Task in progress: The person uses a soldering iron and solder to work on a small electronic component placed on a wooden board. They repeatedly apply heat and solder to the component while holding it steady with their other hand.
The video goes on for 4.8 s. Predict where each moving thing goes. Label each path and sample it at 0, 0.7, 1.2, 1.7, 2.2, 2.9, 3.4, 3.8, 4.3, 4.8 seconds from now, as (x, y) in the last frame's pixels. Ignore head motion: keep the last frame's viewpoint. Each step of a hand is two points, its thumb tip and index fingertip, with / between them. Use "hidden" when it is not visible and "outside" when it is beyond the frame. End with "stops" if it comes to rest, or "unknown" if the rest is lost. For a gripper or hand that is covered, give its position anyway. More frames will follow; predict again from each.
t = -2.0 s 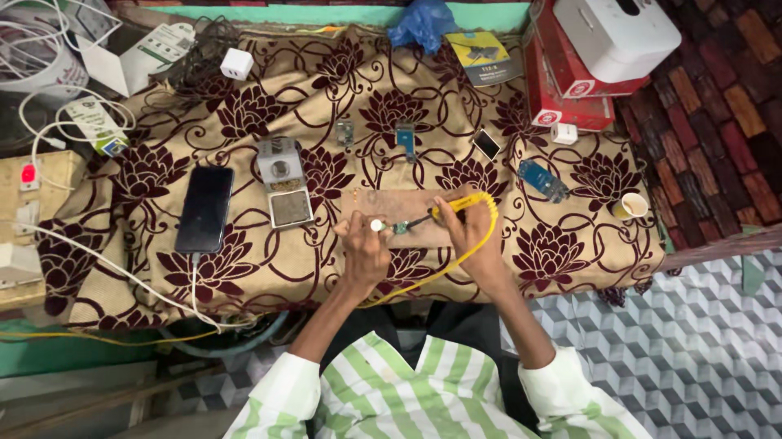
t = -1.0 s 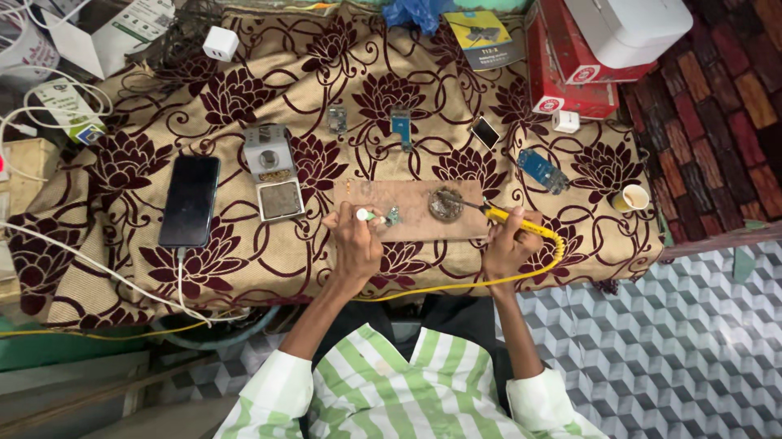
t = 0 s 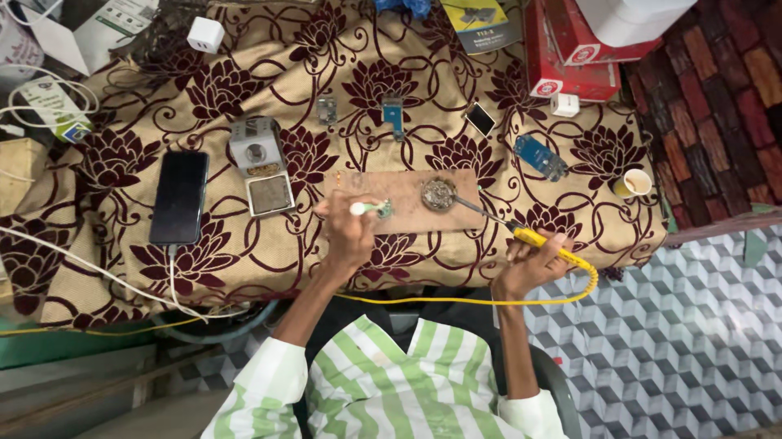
yellow soldering iron: (520, 233) (498, 240) (483, 220) (483, 223) (476, 225) (479, 223) (471, 222) (474, 227) stops
small green circuit board: (385, 210) (392, 214) (393, 218) stops
left hand: (372, 205)/(377, 202) (371, 217)/(376, 217) (365, 210)/(368, 210) (371, 211)/(371, 209) (373, 215)/(376, 214) stops
right hand: (561, 237)/(539, 238) (547, 247)/(519, 244) (525, 219)/(503, 220) (529, 223)/(506, 223) (518, 220)/(497, 225) (520, 219)/(500, 224) (515, 217)/(491, 221) stops

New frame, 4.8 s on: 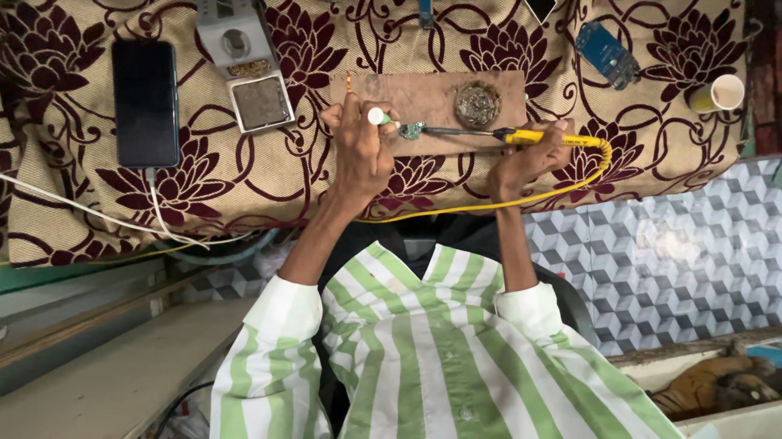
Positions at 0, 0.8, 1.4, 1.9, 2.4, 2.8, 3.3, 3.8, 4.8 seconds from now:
yellow soldering iron: (514, 135) (483, 130) (462, 122) (515, 166) (530, 191) (526, 167) (529, 153) (532, 143) (549, 144)
green screwdriver with white cap: (385, 119) (384, 115) (389, 118) (362, 112) (381, 117) (382, 118) (377, 116) (369, 112) (371, 118)
small green circuit board: (411, 130) (411, 127) (408, 115) (415, 124) stops
left hand: (392, 120)/(392, 119) (391, 121)/(392, 117) (396, 118)/(393, 114) (368, 108)/(377, 109) (386, 113)/(393, 114) (378, 120)/(393, 115) (375, 116)/(389, 108) (370, 112)/(384, 114) (375, 117)/(386, 116)
right hand: (567, 128)/(539, 133) (509, 109)/(503, 126) (472, 115)/(477, 126) (563, 172)/(546, 174) (577, 202)/(551, 199) (584, 183)/(553, 170) (593, 165)/(555, 153) (588, 165)/(558, 149) (613, 163)/(575, 151)

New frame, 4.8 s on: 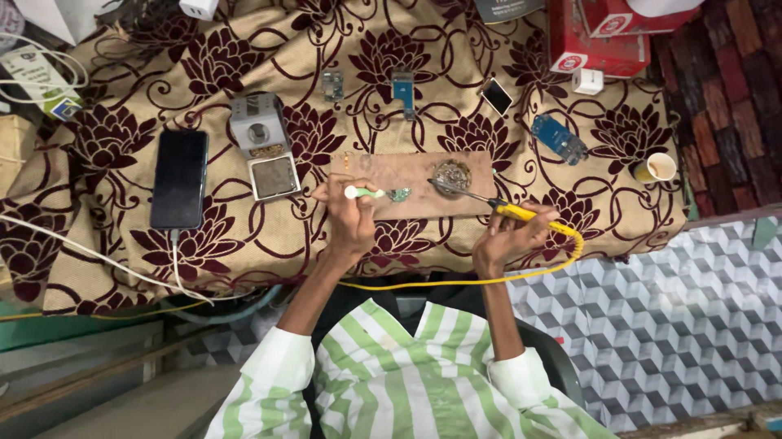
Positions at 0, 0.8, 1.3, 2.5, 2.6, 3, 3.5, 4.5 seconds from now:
yellow soldering iron: (506, 209) (502, 209) (497, 211) (490, 205) (491, 204) (489, 202) (501, 208) (495, 201)
green screwdriver with white cap: (364, 193) (383, 192) (379, 193) (367, 191) (367, 189) (370, 193) (377, 182) (373, 192)
left hand: (367, 191)/(376, 191) (385, 190)/(388, 186) (382, 189)/(382, 186) (368, 192)/(372, 189) (367, 190)/(372, 189) (372, 195)/(376, 193) (380, 185)/(381, 176) (375, 195)/(381, 190)
right hand: (556, 220)/(528, 213) (553, 219)/(523, 212) (549, 218)/(517, 213) (538, 207)/(511, 206) (536, 206)/(509, 206) (539, 203)/(511, 202) (554, 214)/(526, 209) (545, 203)/(520, 202)

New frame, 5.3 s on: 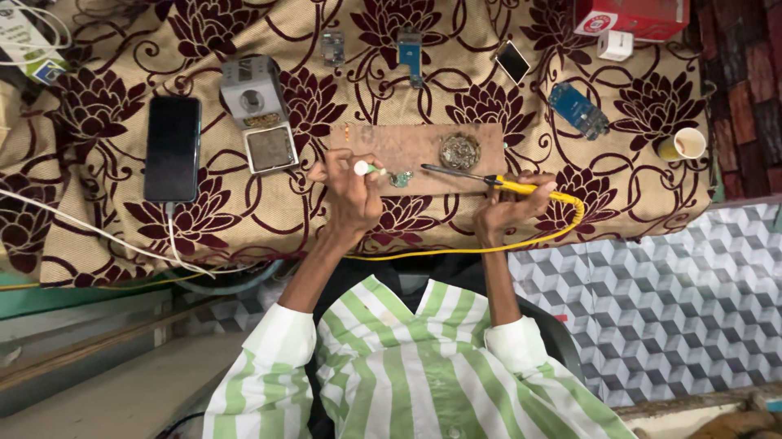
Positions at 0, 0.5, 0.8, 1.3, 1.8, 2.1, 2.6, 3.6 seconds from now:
green screwdriver with white cap: (370, 169) (381, 181) (373, 179) (362, 167) (358, 168) (357, 173) (356, 165) (372, 172)
left hand: (373, 169)/(374, 167) (382, 181)/(383, 182) (373, 181)/(381, 179) (363, 167)/(370, 164) (358, 170)/(367, 165) (358, 177)/(365, 168) (357, 166)/(365, 163) (375, 175)/(382, 175)

